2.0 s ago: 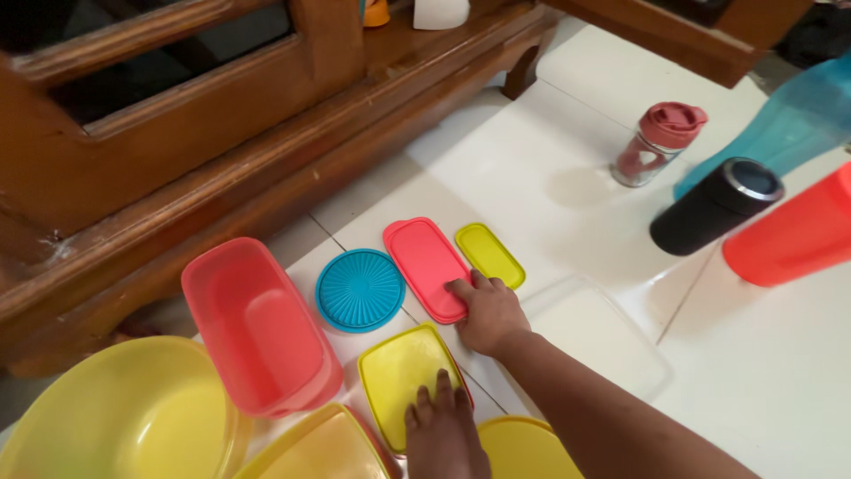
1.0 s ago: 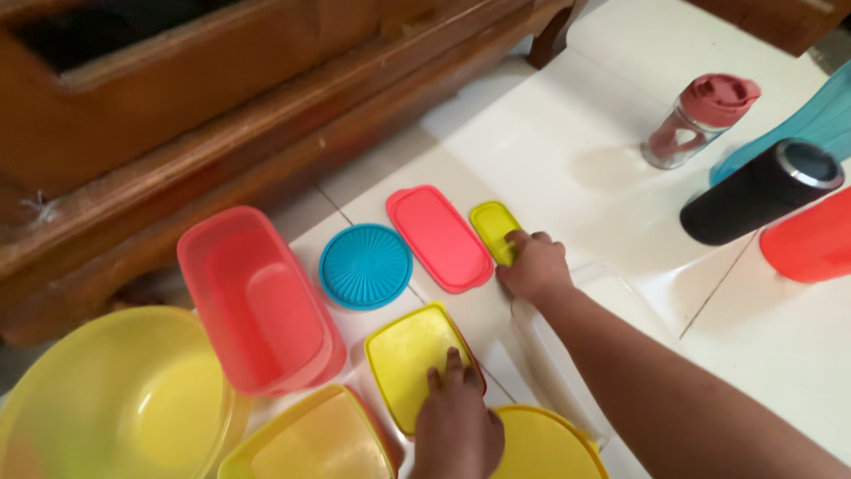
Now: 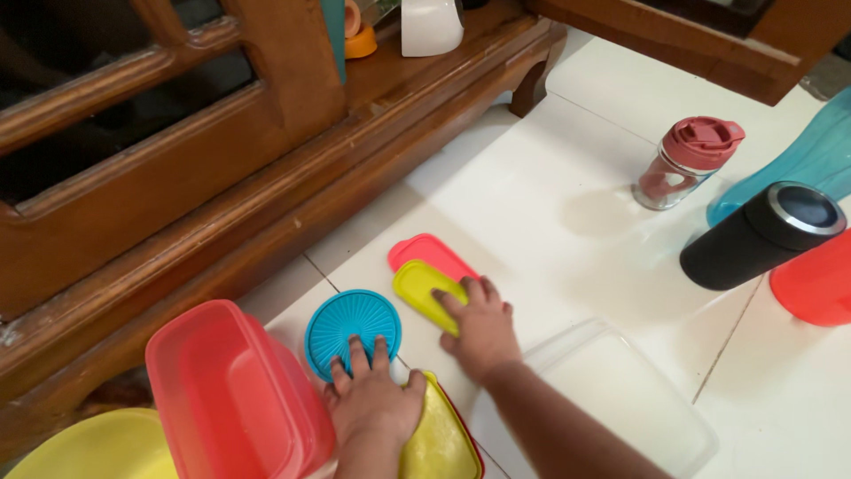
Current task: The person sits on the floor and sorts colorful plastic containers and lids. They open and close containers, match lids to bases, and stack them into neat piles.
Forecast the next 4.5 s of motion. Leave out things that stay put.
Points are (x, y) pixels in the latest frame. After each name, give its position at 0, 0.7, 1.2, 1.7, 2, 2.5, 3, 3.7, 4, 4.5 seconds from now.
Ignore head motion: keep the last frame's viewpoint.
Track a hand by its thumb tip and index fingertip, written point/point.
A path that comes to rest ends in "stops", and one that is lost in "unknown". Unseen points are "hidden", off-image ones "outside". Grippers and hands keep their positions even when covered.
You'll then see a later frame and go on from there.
small yellow oblong lid: (433, 295) (414, 293) (412, 285) (413, 288) (412, 290) stops
pink oblong lid: (439, 263) (465, 267) stops
yellow square lid stacked on a red lid: (436, 434) (436, 434) (436, 434) (436, 434) (436, 434) (419, 426) (413, 416) stops
translucent white square lid: (609, 404) (609, 404) (609, 404) (609, 404) (609, 404) (609, 404) (609, 404) (581, 402) (568, 389) (543, 373)
left hand: (421, 373)/(375, 338) (415, 379)/(382, 340) (420, 385)/(381, 338) (420, 369)/(380, 333) (395, 364)/(364, 343) (403, 411)/(366, 431) (404, 417)/(344, 422) outside outside outside
right hand: (446, 341)/(436, 291) (419, 330)/(423, 295) (421, 323)/(431, 285) (421, 330)/(439, 291) (437, 342)/(441, 320) (455, 423)/(467, 419) (452, 420)/(466, 399) (630, 380)/(635, 391) (612, 364)/(624, 377) (594, 350)/(629, 334)

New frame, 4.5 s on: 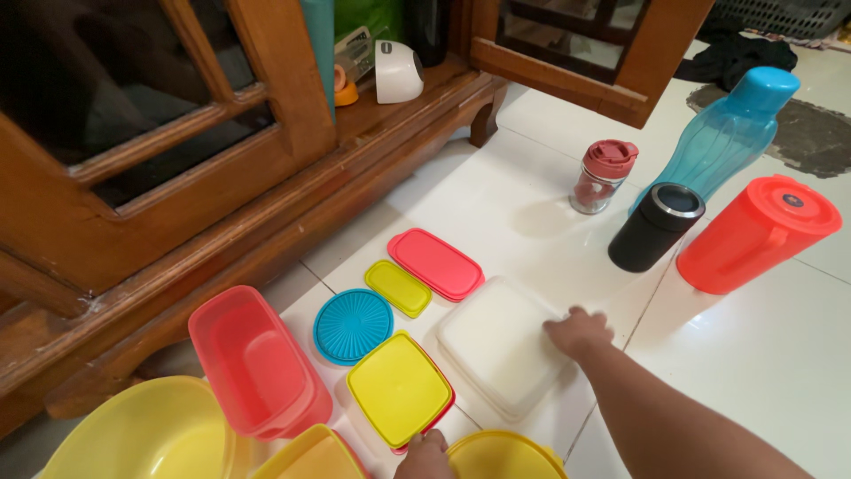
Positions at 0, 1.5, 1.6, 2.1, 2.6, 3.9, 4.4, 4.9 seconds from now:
large round yellow lid: (505, 459) outside outside outside stops
left hand: (437, 459)/(439, 452) (438, 430)/(432, 429) (429, 428)/(431, 434) (328, 442)/(346, 436) outside outside outside outside
right hand: (546, 323)/(573, 308) (493, 467)/(493, 432) (491, 445)/(492, 418) (394, 331)/(396, 325) (215, 355)/(225, 343) outside outside outside

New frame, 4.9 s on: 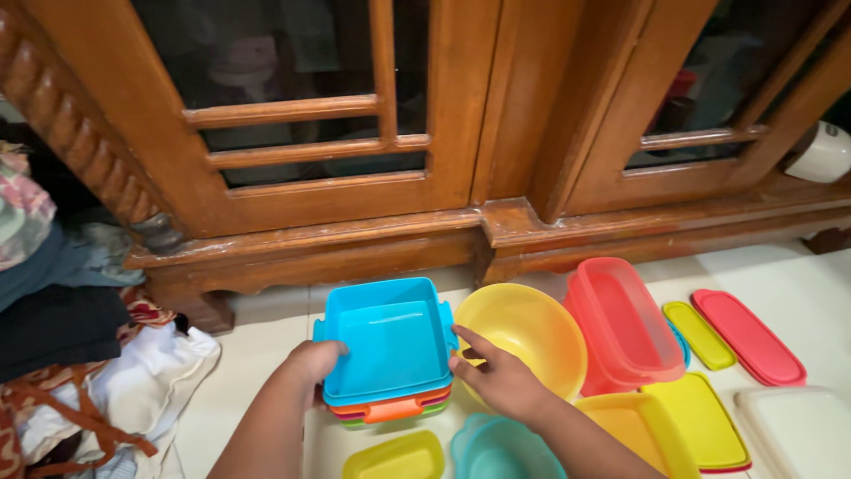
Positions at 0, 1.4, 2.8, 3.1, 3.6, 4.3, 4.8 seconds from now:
small yellow oblong container: (394, 460) (383, 470) (537, 255) (575, 259) (638, 270) (678, 266) (643, 267)
stack of square containers with blue one on top: (386, 346) (385, 340) (427, 308) stops
left hand: (344, 349)/(337, 360) (354, 314)/(323, 302) (515, 225)/(529, 239) (564, 232)/(562, 247) (647, 253)/(635, 258) (694, 237)/(673, 246) (650, 236)/(640, 246)
right hand: (453, 362)/(457, 328) outside/(396, 422) (558, 275)/(559, 248) (599, 277)/(599, 257) (664, 286)/(665, 269) (763, 262)/(756, 265) (732, 313)/(732, 297)

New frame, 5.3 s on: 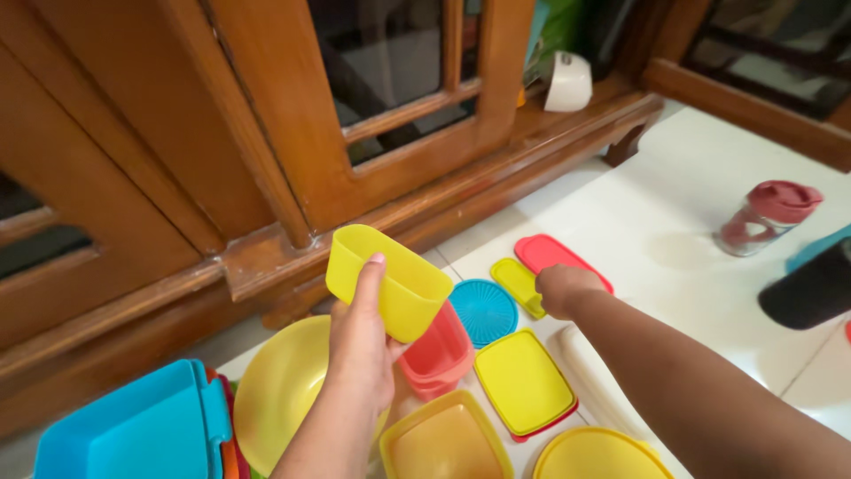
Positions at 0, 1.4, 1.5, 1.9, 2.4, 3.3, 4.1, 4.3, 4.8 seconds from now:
small yellow oblong lid: (521, 286) (514, 271) (516, 264) (517, 236) (508, 233) (323, 247) (267, 282) (258, 283) (267, 280)
small yellow oblong container: (390, 282) (387, 310) (390, 310) (419, 296) (398, 294) (278, 302) (246, 314) (239, 313) (253, 318)
left hand: (376, 258)/(395, 262) (354, 282)/(390, 289) (359, 283)/(392, 290) (396, 261)/(419, 278) (377, 262)/(407, 271) (248, 270)/(286, 278) (209, 282)/(251, 284) (202, 283)/(250, 287) (213, 280)/(258, 289)
right hand: (550, 302)/(541, 290) (527, 294)/(531, 287) (528, 286)/(531, 282) (530, 258)/(542, 249) (540, 234)/(547, 241) (383, 256)/(377, 263) (319, 301)/(303, 282) (312, 305)/(297, 284) (315, 311)/(291, 293)

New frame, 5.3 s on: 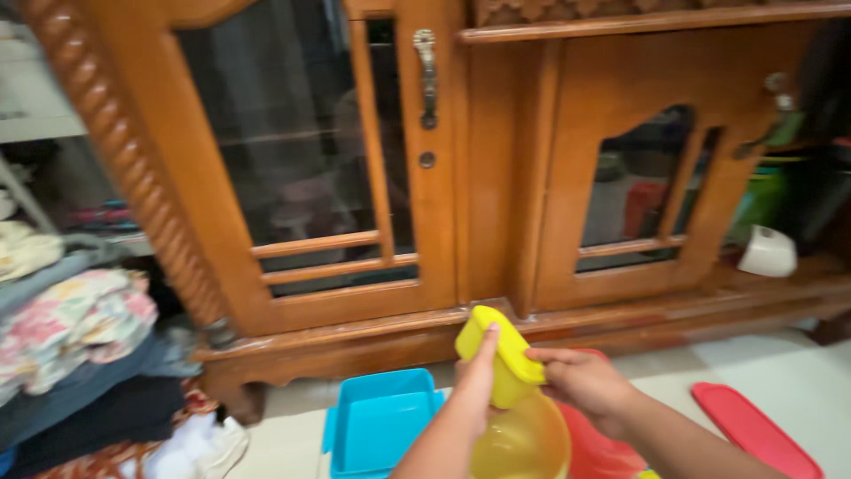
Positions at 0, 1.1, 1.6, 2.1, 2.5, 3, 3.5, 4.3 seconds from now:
small yellow oblong lid: (509, 345) (511, 341) (503, 344) (505, 336) (514, 337) (512, 340) (502, 305) (484, 306)
small yellow oblong container: (500, 366) (504, 364) (496, 367) (498, 358) (507, 360) (508, 364) (501, 331) (481, 321)
left hand: (493, 328)/(496, 345) (495, 326)/(499, 341) (485, 329)/(487, 346) (492, 324)/(479, 342) (498, 327)/(502, 346) (501, 327)/(498, 350) (487, 302)/(500, 313) (475, 302)/(457, 309)
right hand: (544, 368)/(525, 356) (536, 354)/(528, 349) (527, 358)/(521, 362) (527, 353)/(521, 357) (532, 346)/(529, 358) (535, 346)/(535, 358) (526, 312)/(521, 319) (512, 317)/(517, 315)

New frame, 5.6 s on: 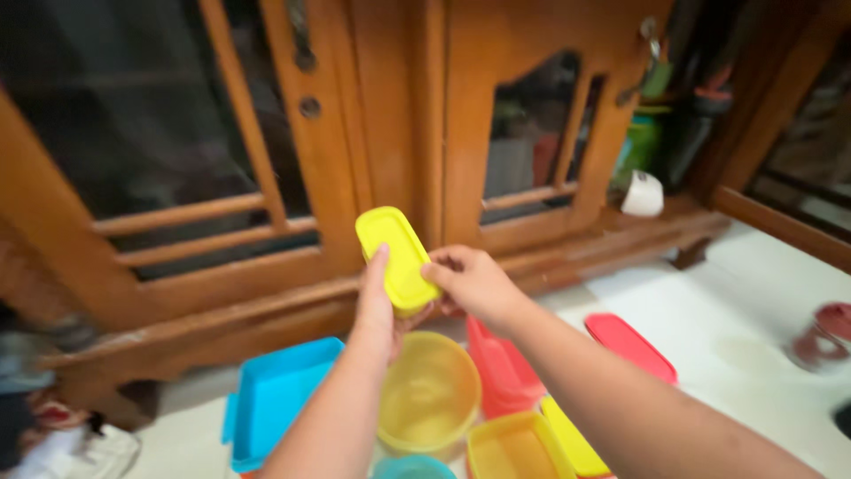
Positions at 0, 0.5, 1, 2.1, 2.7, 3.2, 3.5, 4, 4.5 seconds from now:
small yellow oblong lid: (398, 258) (432, 268) (437, 273) (293, 306) (314, 334) (384, 317) (484, 300) (576, 288) (561, 266)
small yellow oblong container: (398, 270) (432, 286) (438, 293) (294, 327) (315, 341) (384, 323) (484, 305) (576, 293) (560, 272)
left hand: (381, 250)/(407, 255) (412, 263)/(430, 270) (408, 268)/(439, 282) (259, 304)/(291, 308) (294, 317)/(319, 321) (354, 255)/(387, 271) (461, 237)/(490, 260) (557, 246)/(568, 273) (536, 234)/(546, 289)
right hand: (426, 269)/(423, 270) (462, 275)/(464, 276) (469, 277)/(467, 280) (319, 302)/(321, 288) (313, 272)/(293, 297) (392, 251)/(373, 262) (495, 234)/(474, 248) (608, 226)/(583, 239) (615, 237)/(591, 255)

